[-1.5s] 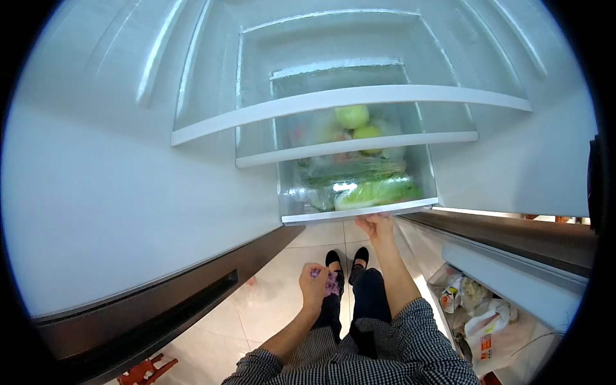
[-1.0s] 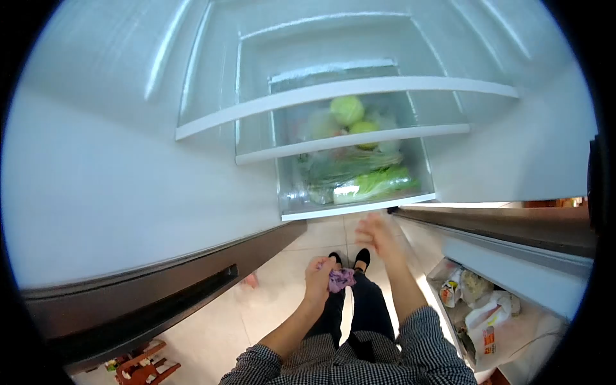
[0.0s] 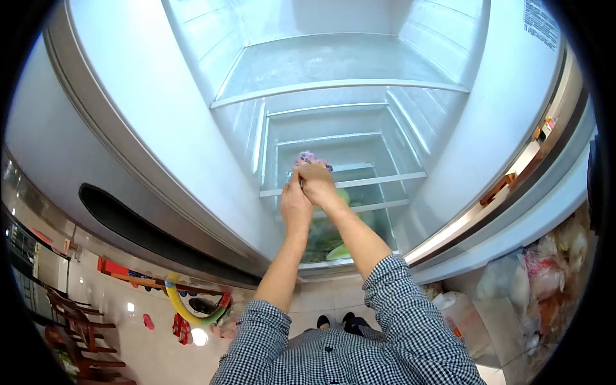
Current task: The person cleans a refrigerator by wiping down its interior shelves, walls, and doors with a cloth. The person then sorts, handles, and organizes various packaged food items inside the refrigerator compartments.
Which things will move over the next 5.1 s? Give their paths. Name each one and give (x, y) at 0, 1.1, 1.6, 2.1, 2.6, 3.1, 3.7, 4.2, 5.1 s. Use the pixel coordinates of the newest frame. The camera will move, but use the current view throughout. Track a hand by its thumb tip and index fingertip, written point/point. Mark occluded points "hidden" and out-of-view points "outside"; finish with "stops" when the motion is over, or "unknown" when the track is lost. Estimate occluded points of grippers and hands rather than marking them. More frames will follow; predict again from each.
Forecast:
purple patterned cloth: (312, 163) (308, 145) (370, 108) (330, 125) (283, 146) (291, 151) (302, 180) (267, 93) (255, 49)
left hand: (306, 187)/(302, 174) (288, 155)/(287, 149) (324, 137)/(320, 130) (301, 130)/(299, 128) (302, 144)/(301, 139) (307, 155)/(306, 145) (307, 189)/(309, 182) (243, 98)/(251, 88) (273, 55)/(267, 49)
right hand: (308, 176)/(301, 169) (306, 165)/(299, 155) (358, 116)/(360, 108) (308, 140)/(302, 143) (349, 148)/(350, 136) (352, 148)/(351, 137) (359, 145)/(356, 140) (403, 104)/(402, 91) (384, 91)/(384, 81)

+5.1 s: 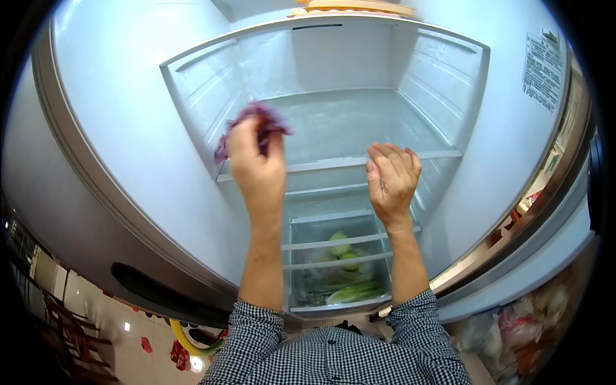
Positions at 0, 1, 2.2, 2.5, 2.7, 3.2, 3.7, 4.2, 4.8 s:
purple patterned cloth: (256, 127) (355, 103) (340, 100) (361, 110) (330, 126) (272, 124) (337, 98) (396, 112) (340, 148)
left hand: (272, 134)/(267, 127) (350, 118)/(351, 106) (330, 112)/(330, 105) (366, 127)/(369, 118) (328, 148)/(335, 137) (270, 119)/(273, 115) (338, 102)/(340, 91) (383, 123)/(385, 117) (331, 165)/(329, 155)
right hand: (372, 163)/(373, 153) (354, 117)/(351, 111) (329, 111)/(328, 104) (371, 129)/(362, 120) (338, 155)/(340, 152) (270, 133)/(265, 129) (333, 104)/(335, 98) (387, 127)/(385, 127) (342, 165)/(340, 164)

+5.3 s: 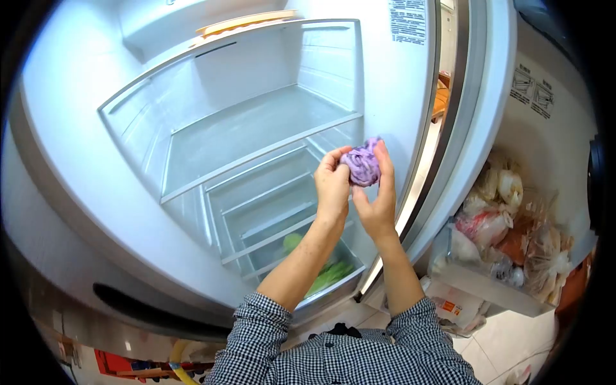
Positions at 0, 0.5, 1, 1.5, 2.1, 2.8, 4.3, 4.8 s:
purple patterned cloth: (362, 165) (377, 159) (368, 208) (367, 200) (341, 236) hidden (269, 254) (339, 266)
left hand: (346, 159)/(349, 146) (375, 161)/(367, 142) (356, 196)/(353, 194) (369, 200)/(362, 188) (339, 232)/(339, 233) (279, 228)/(276, 223) (240, 256)/(229, 250) (298, 316)/(292, 306)
right hand: (363, 182)/(375, 149) (391, 178)/(405, 156) (394, 191)/(407, 169) (396, 194)/(409, 171) (345, 237)/(347, 227) (272, 249)/(271, 242) (275, 256)/(270, 251) (331, 270)/(332, 262)

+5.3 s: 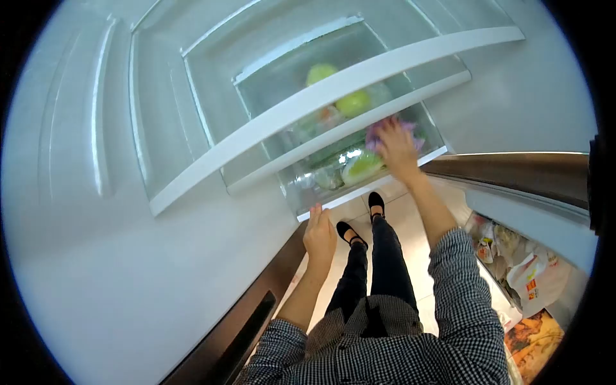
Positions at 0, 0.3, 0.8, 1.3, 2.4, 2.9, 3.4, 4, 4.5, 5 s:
purple patterned cloth: (393, 138) (320, 116) (284, 136) (293, 157) (227, 222) (89, 298) (92, 374) hidden hidden hidden
left hand: (327, 219)/(326, 211) (322, 214)/(320, 204) (317, 144)/(299, 133) (307, 162)/(295, 151) (300, 296)/(287, 289) outside unknown
right hand: (378, 146)/(378, 129) (308, 129)/(309, 116) (363, 157)/(359, 139) (364, 158)/(360, 140) (233, 241)/(221, 213) (119, 330)/(72, 282) (125, 382)/outside unknown

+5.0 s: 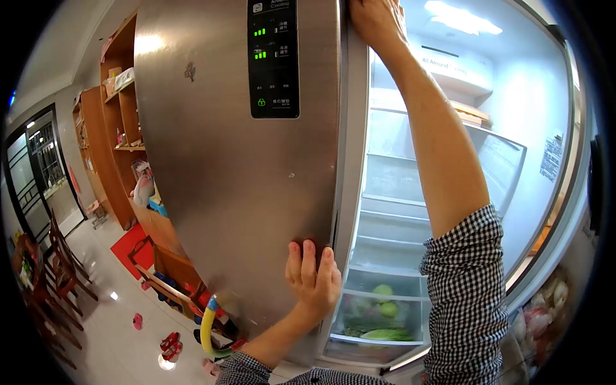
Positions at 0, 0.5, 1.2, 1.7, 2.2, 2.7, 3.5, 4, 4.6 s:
purple patterned cloth: (357, 218) (344, 241) (351, 247) (341, 299) (328, 332) (354, 349) (484, 328) (467, 340) (495, 319)
left hand: (330, 261)/(323, 247) (333, 268)/(325, 249) (344, 295)/(348, 285) (341, 295)/(349, 291) (336, 296)/(345, 294) (351, 353)/(356, 339) (476, 329)/(483, 319) (463, 339)/(467, 333) (490, 317)/(497, 309)
right hand: outside (340, 252)/(344, 235) (343, 254)/(358, 238) (332, 305)/(348, 291) (327, 333)/(331, 328) (366, 346)/(354, 339) (472, 353)/(479, 349) (472, 352)/(482, 343) (465, 358)/(478, 346)

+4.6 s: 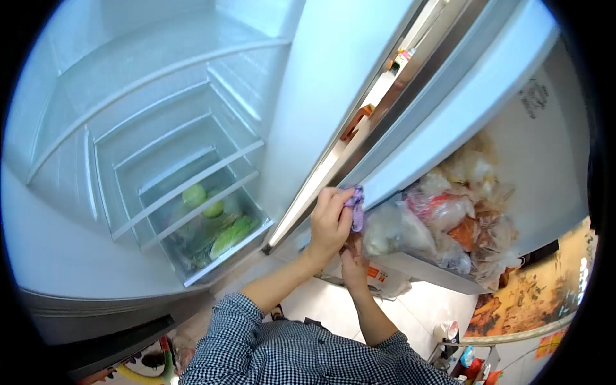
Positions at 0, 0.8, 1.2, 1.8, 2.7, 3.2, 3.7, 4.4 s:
purple patterned cloth: (354, 207) (430, 118) (314, 235) (374, 291) (534, 236) (535, 248) (555, 250) (566, 215)
left hand: (344, 206)/(351, 191) (424, 121)/(442, 113) (309, 226)/(311, 219) (373, 296)/(371, 285) (491, 291)/(499, 285) (499, 293)/(506, 285) (561, 246)/(560, 236) (563, 213)/(576, 211)
right hand: (340, 249)/(347, 226) (334, 253)/(337, 239) (336, 254)/(341, 232) (376, 303)/(375, 283) (528, 236)/(542, 237) (528, 248)/(543, 248) (549, 251)/(563, 250) (565, 223)/(570, 205)

